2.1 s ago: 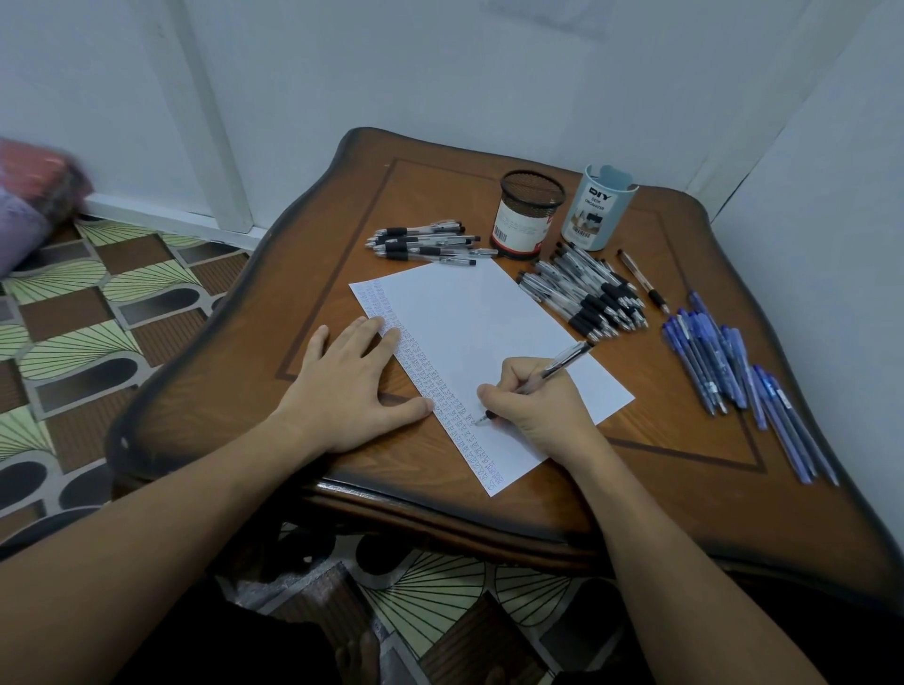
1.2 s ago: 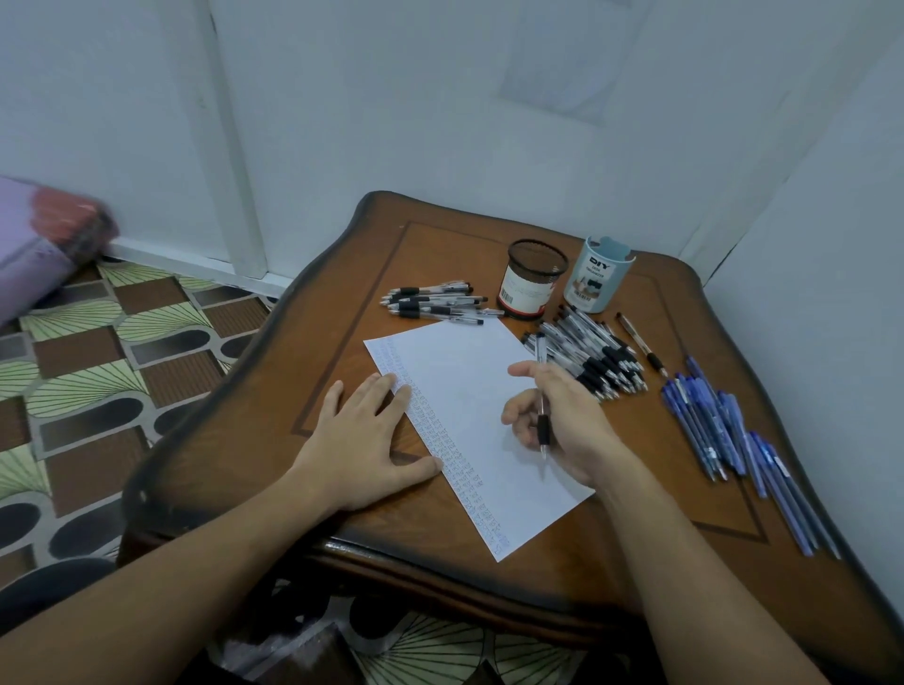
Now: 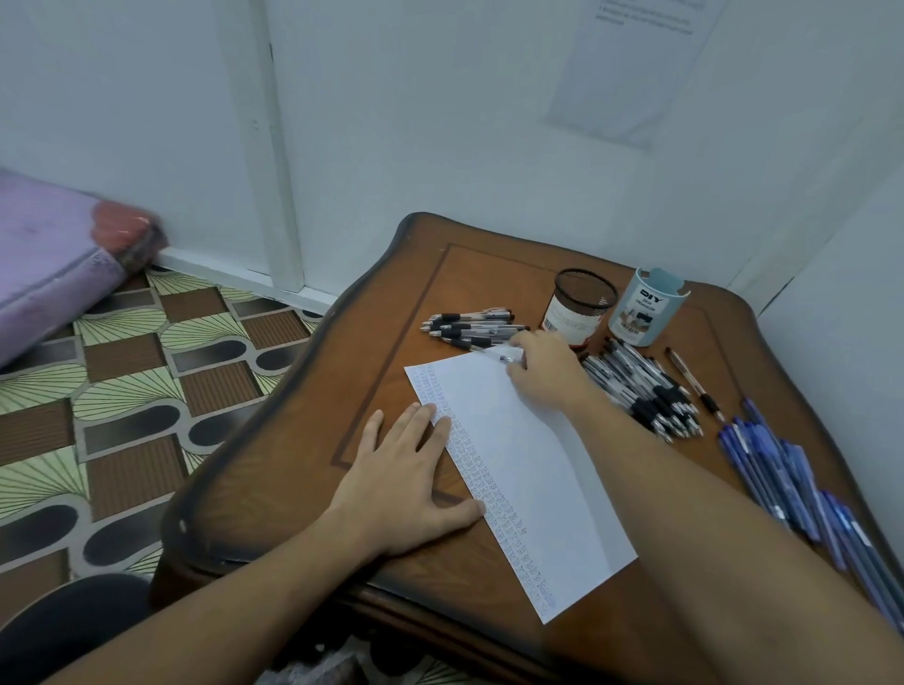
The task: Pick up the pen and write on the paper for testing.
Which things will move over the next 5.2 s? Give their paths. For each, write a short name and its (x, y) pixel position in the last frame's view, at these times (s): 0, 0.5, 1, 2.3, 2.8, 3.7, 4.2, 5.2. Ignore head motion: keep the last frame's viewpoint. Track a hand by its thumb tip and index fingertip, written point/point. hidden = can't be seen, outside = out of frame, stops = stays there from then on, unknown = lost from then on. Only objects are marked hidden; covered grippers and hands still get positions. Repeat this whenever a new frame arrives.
clear pen with black grip: (494, 353) (592, 355) (647, 429) (605, 509) (605, 509) (613, 508) (636, 497) (587, 434)
left hand: (484, 498)/(450, 407) (485, 502)/(452, 408) (490, 506)/(453, 409) (488, 504)/(454, 416) (487, 505)/(454, 416) (489, 505)/(455, 417) (488, 506)/(454, 416) (476, 481)/(429, 397)
right hand: (515, 360)/(510, 349) (603, 310)/(597, 314) (629, 363)/(607, 354) (536, 504)/(573, 527) (541, 500)/(578, 528) (547, 495)/(582, 523) (563, 474)/(596, 504) (580, 397)/(548, 415)

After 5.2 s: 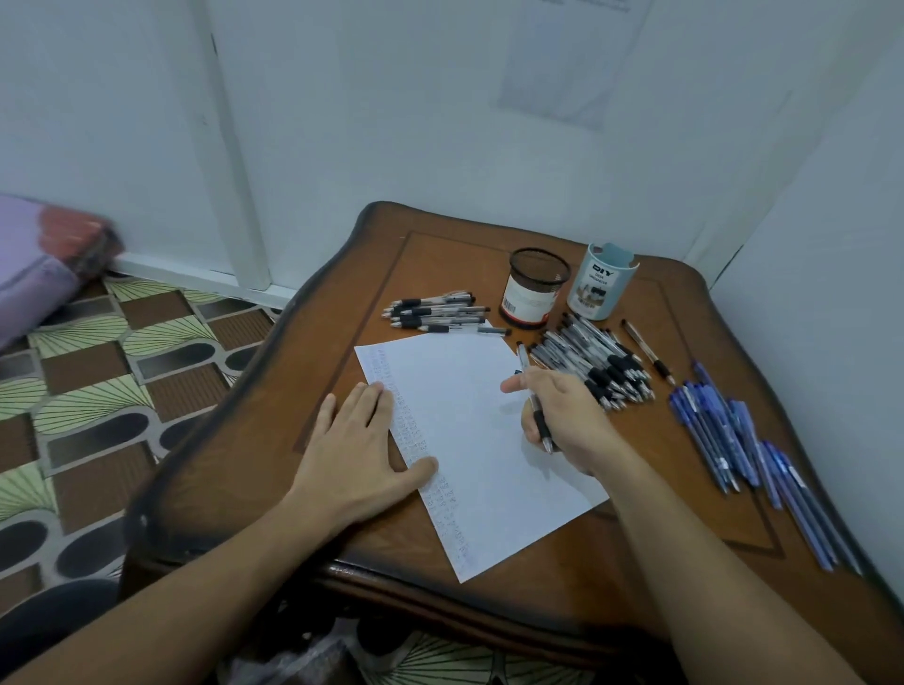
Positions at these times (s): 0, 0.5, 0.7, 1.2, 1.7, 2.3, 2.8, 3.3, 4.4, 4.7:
clear pen with black grip: (535, 401) (584, 352) hidden hidden hidden hidden hidden hidden hidden hidden
clear pen with black grip: (465, 329) (465, 329) (465, 329) (456, 331) (535, 356) (537, 419) (542, 462) stops
left hand: (433, 455)/(388, 380) (433, 443)/(387, 374) (428, 441)/(389, 376) (430, 440)/(388, 374) (432, 442)/(402, 372) (432, 445)/(406, 379) stops
right hand: (532, 368)/(503, 389) (589, 351)/(592, 356) (569, 334)/(571, 323) (500, 330)/(492, 330) (553, 314)/(540, 301) (573, 376)/(519, 410) (474, 442)/(487, 458) (475, 463)/(506, 486) (480, 462)/(517, 482) (482, 465)/(517, 481)

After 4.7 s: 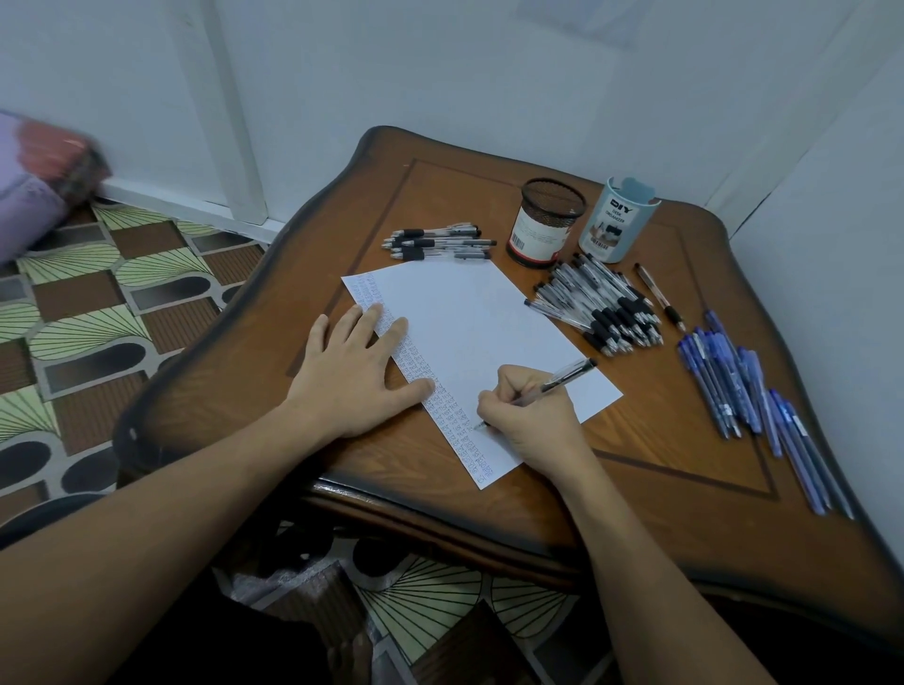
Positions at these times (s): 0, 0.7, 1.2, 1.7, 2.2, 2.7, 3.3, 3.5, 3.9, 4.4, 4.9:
clear pen with black grip: (538, 391) (544, 387) (534, 366) (540, 298) (589, 284) (574, 297) (550, 319) stops
clear pen with black grip: hidden hidden (443, 250) (443, 250) (443, 250) (440, 250) (535, 241) (563, 280) (552, 349) (557, 374) (533, 374)
right hand: (481, 398)/(516, 414) (490, 389)/(522, 410) (536, 318)/(501, 324) (544, 302)/(521, 287) (593, 296)/(583, 279) (490, 266)/(475, 248) (558, 194)/(556, 198) (581, 224)/(572, 204) (545, 289)/(515, 283) (513, 336)/(510, 383) (510, 347)/(521, 298)

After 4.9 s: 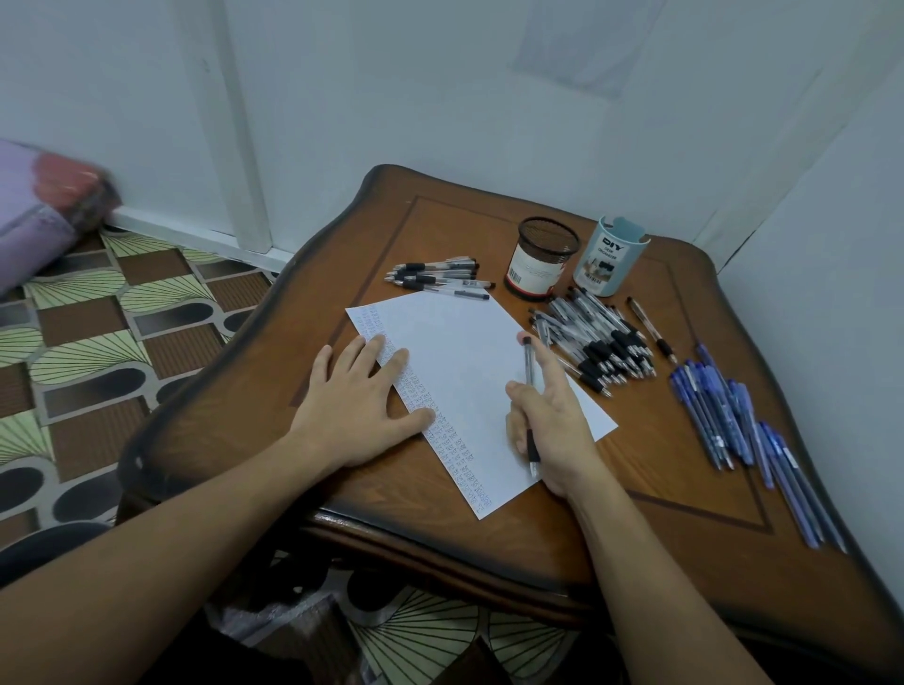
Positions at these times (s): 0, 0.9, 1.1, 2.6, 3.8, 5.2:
clear pen with black grip: (530, 407) (532, 409) (542, 412) (523, 413) (539, 419) (536, 424)
right hand: (508, 379)/(519, 332) (505, 396)/(488, 417) (491, 404)/(502, 424) (509, 376)/(518, 332) (483, 433)/(508, 447) (484, 437)/(519, 448)

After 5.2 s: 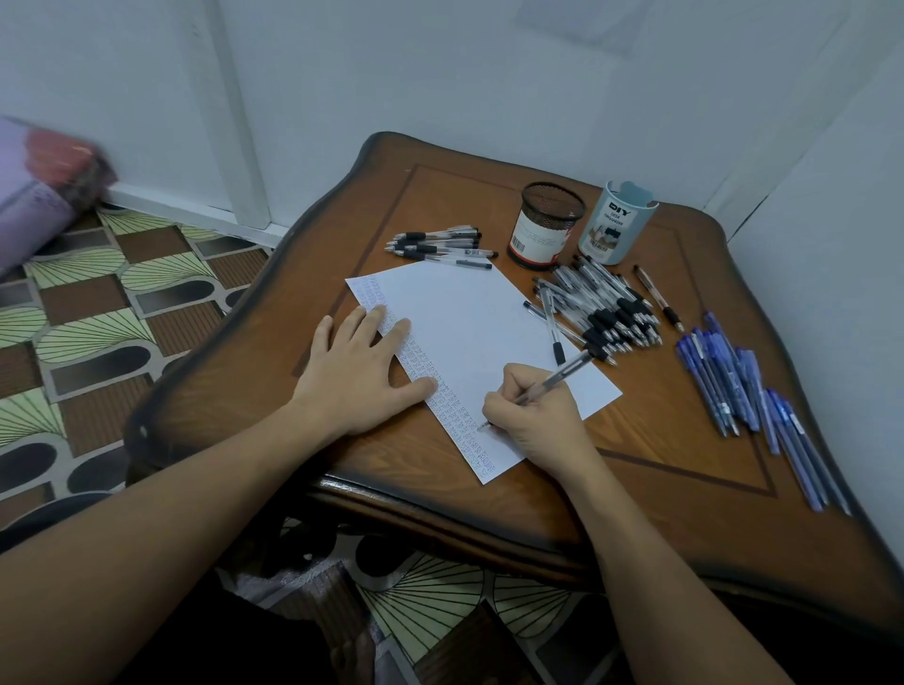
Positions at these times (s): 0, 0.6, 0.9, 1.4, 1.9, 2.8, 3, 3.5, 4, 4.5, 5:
clear pen with black grip: (540, 388) (540, 389) (545, 386) (565, 378) (559, 355) (552, 307) (589, 286) hidden hidden hidden hidden
clear pen with black grip: (452, 260) (452, 260) (452, 260) (452, 260) (452, 260) (452, 260) (452, 260) (452, 260) (448, 262) (567, 300) (533, 356)
right hand: (487, 404)/(522, 414) (488, 403)/(523, 413) (493, 398)/(527, 414) (512, 381)/(532, 398) (520, 340)/(520, 375) (537, 291)/(538, 302) (573, 277)/(582, 266) (525, 266)/(514, 259) (487, 270)/(485, 268) (563, 269)/(558, 250) (572, 298)/(535, 334)

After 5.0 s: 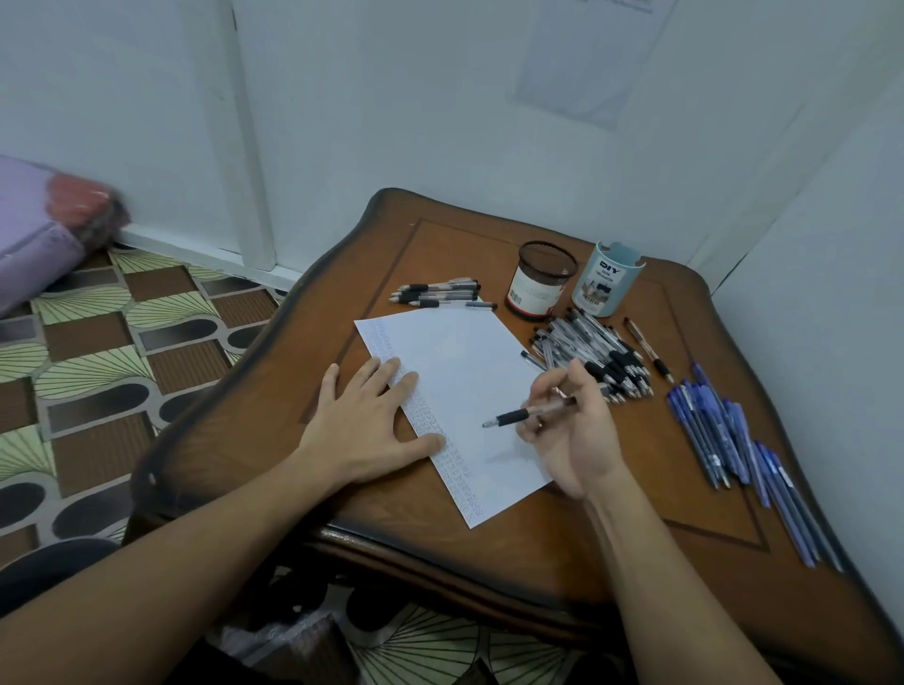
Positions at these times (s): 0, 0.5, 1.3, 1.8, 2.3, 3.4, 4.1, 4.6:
clear pen with black grip: (531, 411) (533, 440) (530, 445) (532, 444) (533, 444) (551, 420) (536, 366) (570, 354)
right hand: (567, 356)/(533, 390) (476, 431)/(486, 444) (484, 455)/(515, 467) (484, 451)/(514, 468) (484, 451)/(515, 466) (528, 390)/(513, 430) (530, 351)/(512, 351) (573, 361)/(564, 343)

